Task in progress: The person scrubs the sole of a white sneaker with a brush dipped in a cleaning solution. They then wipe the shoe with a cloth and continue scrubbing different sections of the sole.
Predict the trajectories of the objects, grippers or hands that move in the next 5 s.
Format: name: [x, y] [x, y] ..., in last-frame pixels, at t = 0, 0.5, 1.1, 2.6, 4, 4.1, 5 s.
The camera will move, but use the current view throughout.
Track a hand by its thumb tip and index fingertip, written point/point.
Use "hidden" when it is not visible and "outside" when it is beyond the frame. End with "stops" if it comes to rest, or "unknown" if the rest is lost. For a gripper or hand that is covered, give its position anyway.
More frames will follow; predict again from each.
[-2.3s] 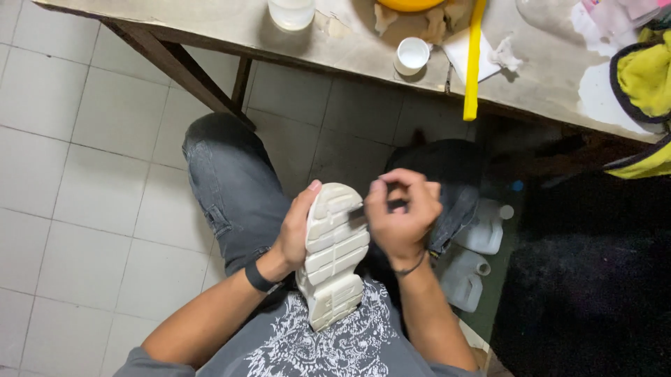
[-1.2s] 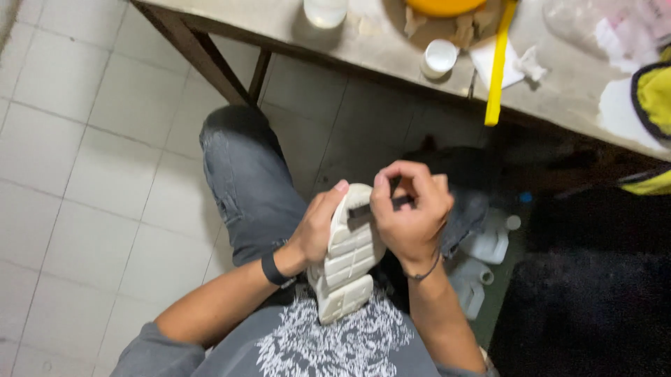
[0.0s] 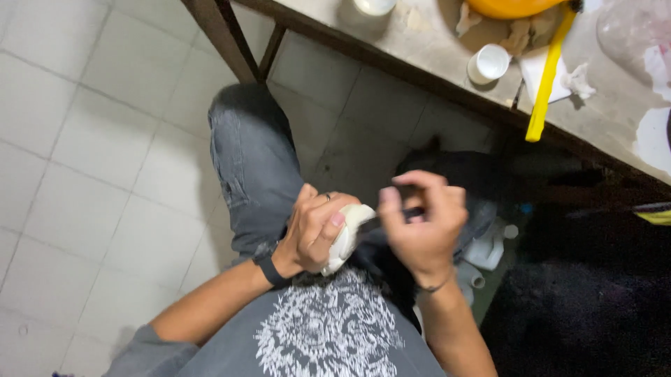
black toothbrush: [403, 216] [433, 192] [419, 203] [397, 193] [415, 187] [396, 194] [408, 201]
left hand: [341, 214]/[364, 213] [340, 214]/[367, 216] [349, 216]/[357, 228] [341, 209]/[359, 215] [339, 212]/[360, 211] [339, 211]/[364, 212] [330, 207]/[358, 212]
right hand: [387, 192]/[396, 181] [402, 178]/[409, 160] [372, 198]/[369, 179] [362, 189]/[361, 158] [382, 175]/[388, 146] [371, 180]/[373, 157] [391, 182]/[399, 161]

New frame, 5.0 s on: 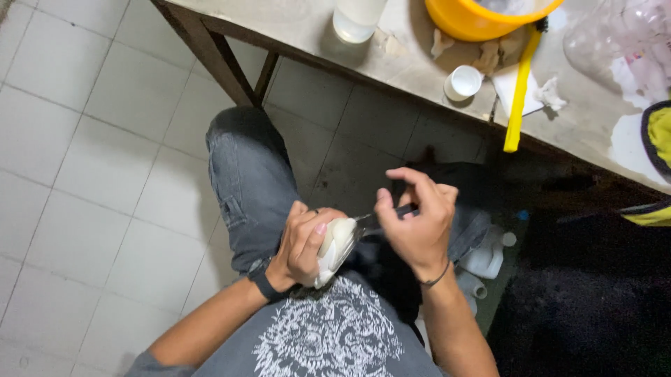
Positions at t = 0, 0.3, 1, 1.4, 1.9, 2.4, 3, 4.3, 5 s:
white sneaker: [334, 248] [328, 247] [314, 247] [329, 271] [340, 262] [343, 281] [344, 262] [334, 277] [353, 280]
black toothbrush: [398, 213] [385, 216] [381, 203] [578, 34] outside stops
yellow and gray cloth: [656, 162] [656, 162] [656, 162] [656, 162] outside [368, 209] [416, 184] [352, 199] [394, 198]
left hand: [322, 222]/[351, 225] [316, 219]/[344, 220] [288, 211]/[325, 211] [345, 167]/[323, 211] [340, 180]/[364, 211] [345, 181]/[371, 210] [342, 183]/[354, 211] [368, 228]/[349, 239] [359, 240]/[371, 257]
right hand: [381, 196]/[387, 175] [365, 198]/[371, 182] [363, 190]/[374, 181] [602, 66]/[622, 39] outside [359, 266]/[389, 217] [441, 199]/[435, 192] [359, 234]/[349, 217] [389, 191]/[405, 204]

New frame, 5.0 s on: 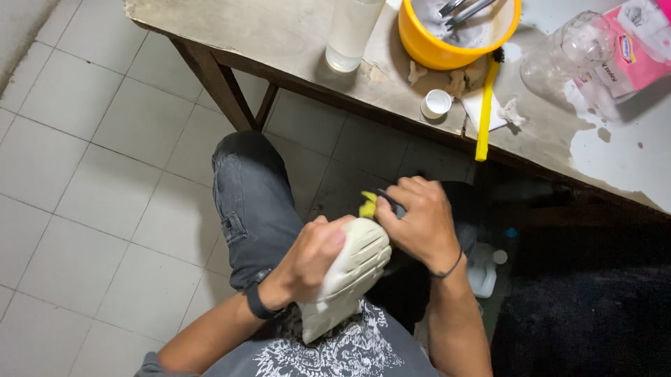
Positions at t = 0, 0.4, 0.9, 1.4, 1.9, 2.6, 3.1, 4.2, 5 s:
white sneaker: [344, 274] [329, 233] [315, 237] [320, 210] [338, 210] [288, 212] [311, 236] [302, 226] [318, 203]
black toothbrush: [472, 10] [472, 10] [472, 10] [472, 10] [472, 10] [506, 1] [509, 34] [431, 194] [413, 193]
yellow and gray cloth: [382, 205] [370, 216] [380, 211] [440, 216] [588, 165] [588, 165] [588, 165] [588, 165] hidden
left hand: [348, 235]/[361, 255] [348, 262]/[345, 208] [328, 276]/[335, 220] [270, 203]/[311, 149] [348, 240]/[354, 184] [318, 240]/[306, 183] [338, 263]/[330, 206] [318, 257]/[319, 202] [349, 241]/[342, 195]
right hand: [377, 199]/[392, 212] [381, 238]/[388, 227] [394, 198]/[392, 199] [484, 201]/[474, 206] [611, 55]/[625, 57] outside [542, 43]/[537, 29] [476, 198]/[461, 182] [399, 179]/[405, 196]

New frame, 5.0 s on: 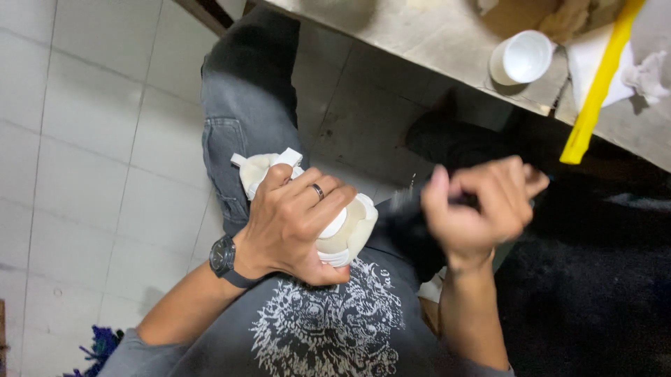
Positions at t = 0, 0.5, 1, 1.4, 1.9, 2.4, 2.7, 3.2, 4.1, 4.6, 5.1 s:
white sneaker: [315, 209] [317, 214] [319, 215] [315, 220] [311, 224] [309, 223] [311, 225] [312, 224] [315, 221] [319, 217] [321, 211]
black toothbrush: [451, 199] [448, 192] [427, 225] [424, 216] [407, 238] [408, 230] [419, 213] [411, 235] [411, 247] [422, 243] [434, 229]
left hand: [355, 265]/[348, 198] [359, 274]/[350, 202] [360, 279]/[353, 205] [358, 278]/[352, 209] [356, 288]/[351, 213] [359, 288]/[350, 214] [361, 285]/[351, 214] [362, 282]/[356, 213] [370, 277]/[359, 213] [379, 266]/[361, 210] [377, 262]/[363, 203]
right hand: [432, 175]/[438, 200] [429, 171]/[436, 200] [401, 195]/[419, 222] [396, 195]/[415, 221] [382, 207]/[400, 227] [379, 208]/[402, 230] [386, 200]/[407, 221] [392, 204]/[410, 225] [398, 205]/[418, 231] [404, 210]/[425, 241] [420, 206]/[440, 235]

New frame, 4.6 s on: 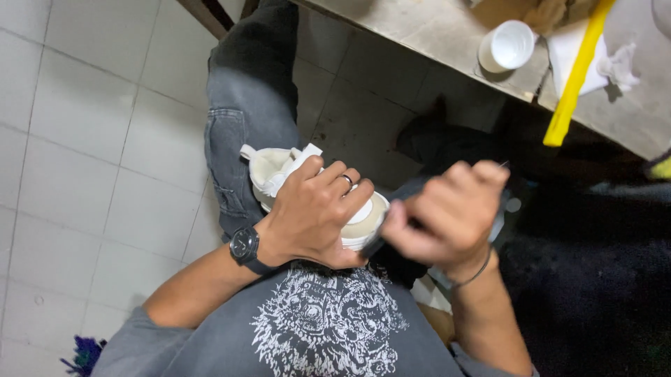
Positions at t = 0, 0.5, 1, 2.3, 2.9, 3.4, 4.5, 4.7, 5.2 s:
white sneaker: [318, 200] [319, 195] [317, 195] [318, 194] [320, 199] [314, 209] [293, 221] [294, 222] [312, 200]
black toothbrush: [417, 218] [429, 205] [440, 200] [421, 223] [454, 194] [434, 189] [397, 205] [407, 191] [436, 188]
left hand: [376, 247]/[358, 193] [373, 245]/[360, 187] [376, 245]/[359, 188] [372, 247]/[357, 191] [376, 250]/[363, 190] [347, 263]/[348, 195] [314, 268]/[324, 200] [316, 268]/[325, 199] [337, 242]/[344, 183]
right hand: [400, 189]/[420, 219] [415, 186]/[434, 214] [420, 183]/[432, 208] [415, 197]/[427, 221] [423, 174]/[433, 201] [408, 174]/[417, 203] [378, 173]/[390, 204] [380, 164]/[392, 197] [414, 163]/[413, 194]

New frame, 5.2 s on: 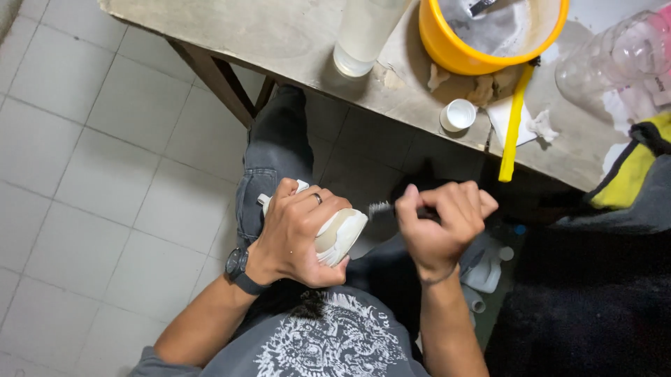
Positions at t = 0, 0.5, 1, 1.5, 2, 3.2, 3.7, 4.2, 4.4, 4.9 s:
white sneaker: [325, 228] [331, 218] [330, 215] [328, 218] [331, 237] [311, 221] [335, 230] [316, 249] [309, 256] [317, 249]
black toothbrush: [421, 210] [425, 211] [424, 207] [418, 210] [558, 38] outside stops
yellow and gray cloth: [632, 180] [632, 180] [632, 180] [632, 180] [632, 180] [369, 208] [387, 213] [345, 219] [357, 222] [359, 233]
left hand: [347, 264]/[351, 214] [357, 254]/[354, 207] [354, 251]/[352, 203] [351, 254]/[350, 205] [346, 298]/[356, 209] [358, 222]/[360, 185] [383, 278]/[357, 206] [352, 313]/[341, 226] [326, 302]/[323, 229] [324, 260]/[332, 219]
right hand: [403, 194]/[405, 219] [405, 196]/[408, 221] [404, 192]/[406, 217] [401, 189]/[406, 215] [567, 39]/[556, 23] [369, 214]/[380, 174] [416, 200]/[407, 191] [370, 214]/[346, 210] [382, 209]/[371, 205] [369, 195]/[363, 199]

